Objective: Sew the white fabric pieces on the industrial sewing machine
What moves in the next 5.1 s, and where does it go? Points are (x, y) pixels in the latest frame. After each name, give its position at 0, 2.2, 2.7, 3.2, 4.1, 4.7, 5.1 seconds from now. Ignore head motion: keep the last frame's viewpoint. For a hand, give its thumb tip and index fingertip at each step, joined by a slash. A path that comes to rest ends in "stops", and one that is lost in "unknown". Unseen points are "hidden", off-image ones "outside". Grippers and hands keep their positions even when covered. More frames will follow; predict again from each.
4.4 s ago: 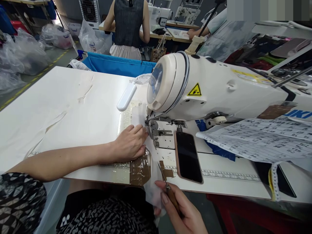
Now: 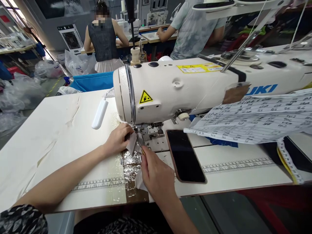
wooden-handled awl: (142, 150) hidden (158, 181) (153, 172) (148, 158) (138, 171) (146, 168)
white fabric piece: (136, 148) (145, 171) (143, 171) (142, 167) (137, 163) (130, 162) (132, 156)
left hand: (134, 134)/(133, 135) (127, 145)/(137, 138) (131, 141)/(137, 139) (128, 140)/(136, 137) (129, 142)/(136, 140) (132, 142)/(135, 138) (130, 134)/(132, 138)

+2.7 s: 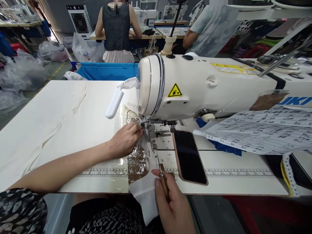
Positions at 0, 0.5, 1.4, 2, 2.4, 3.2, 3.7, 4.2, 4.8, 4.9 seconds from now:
wooden-handled awl: (162, 177) (159, 168) (155, 154) (149, 165) (153, 164) (152, 148) (150, 146) stops
white fabric piece: (149, 166) (147, 162) (143, 158) (137, 156) (138, 150) (139, 144) (138, 144) (138, 145) stops
left hand: (139, 135)/(144, 134) (136, 134)/(143, 132) (136, 137)/(143, 135) (140, 137)/(142, 133) (138, 129)/(139, 132) (140, 128)/(140, 132) (140, 129)/(141, 131) (140, 128)/(140, 130) (136, 130)/(140, 129) (138, 128)/(141, 130)
right hand: (156, 179)/(151, 172) (155, 168)/(150, 163) (152, 157)/(148, 152) (145, 166)/(138, 155) (152, 167)/(148, 157) (155, 151)/(150, 143) stops

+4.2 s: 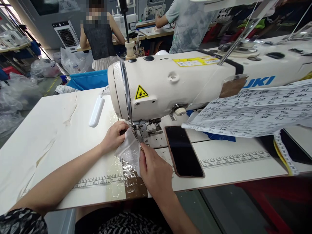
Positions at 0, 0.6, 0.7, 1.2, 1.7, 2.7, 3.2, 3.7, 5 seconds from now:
wooden-handled awl: (141, 147) (141, 147) (141, 147) (141, 146) (151, 184) (147, 173) (144, 167) (140, 158) (156, 165)
white fabric piece: (130, 148) (131, 149) (131, 150) (130, 150) (132, 166) (132, 168) (132, 163) (131, 158) (128, 143)
left hand: (130, 131)/(131, 133) (127, 133)/(131, 132) (128, 131)/(131, 132) (130, 131)/(132, 135) (129, 138)/(136, 138) (131, 149)/(136, 137) (134, 154)/(137, 140) (133, 152)/(136, 138) (135, 154)/(137, 142)
right hand: (144, 151)/(140, 143) (143, 151)/(141, 143) (144, 151)/(141, 144) (144, 149)/(141, 143) (154, 190)/(147, 180) (151, 177)/(145, 169) (146, 171)/(142, 165) (144, 164)/(139, 158) (153, 167)/(151, 160)

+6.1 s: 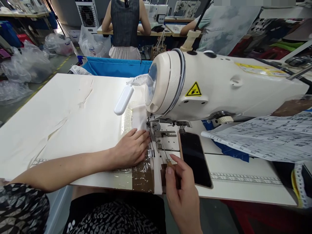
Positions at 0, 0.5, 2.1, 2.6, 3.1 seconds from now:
wooden-handled awl: (169, 164) (154, 162) hidden hidden hidden
white fabric piece: (140, 122) (139, 113) (134, 111) stops
white fabric piece: (63, 120) (63, 120) (63, 120) (49, 129) (98, 142)
left hand: (147, 150)/(151, 138) (144, 142)/(149, 132) (91, 133)/(97, 127) (28, 127)/(34, 130) (98, 162)/(100, 162)
right hand: (168, 168)/(169, 156) (150, 157)/(146, 151) unknown

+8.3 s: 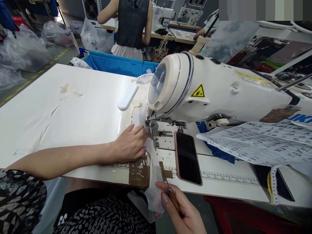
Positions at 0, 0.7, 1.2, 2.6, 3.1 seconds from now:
wooden-handled awl: (170, 192) (159, 181) (163, 181) hidden (163, 153)
white fabric piece: (153, 168) (147, 159) (148, 156) (150, 161) (151, 146)
left hand: (146, 147)/(147, 136) (143, 138)/(145, 132) (143, 137)/(145, 129) (147, 128)/(145, 130) (149, 126)/(146, 128)
right hand: (161, 191)/(154, 185) (151, 179)/(147, 172) (156, 176)/(151, 170) unknown

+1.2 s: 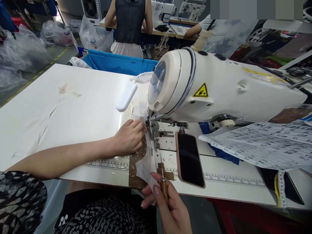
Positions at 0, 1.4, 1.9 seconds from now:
wooden-handled awl: (164, 184) hidden (163, 155)
white fabric piece: (148, 158) (150, 162) (151, 148)
left hand: (142, 138)/(145, 130) (147, 129)/(145, 131) (149, 126)/(146, 129)

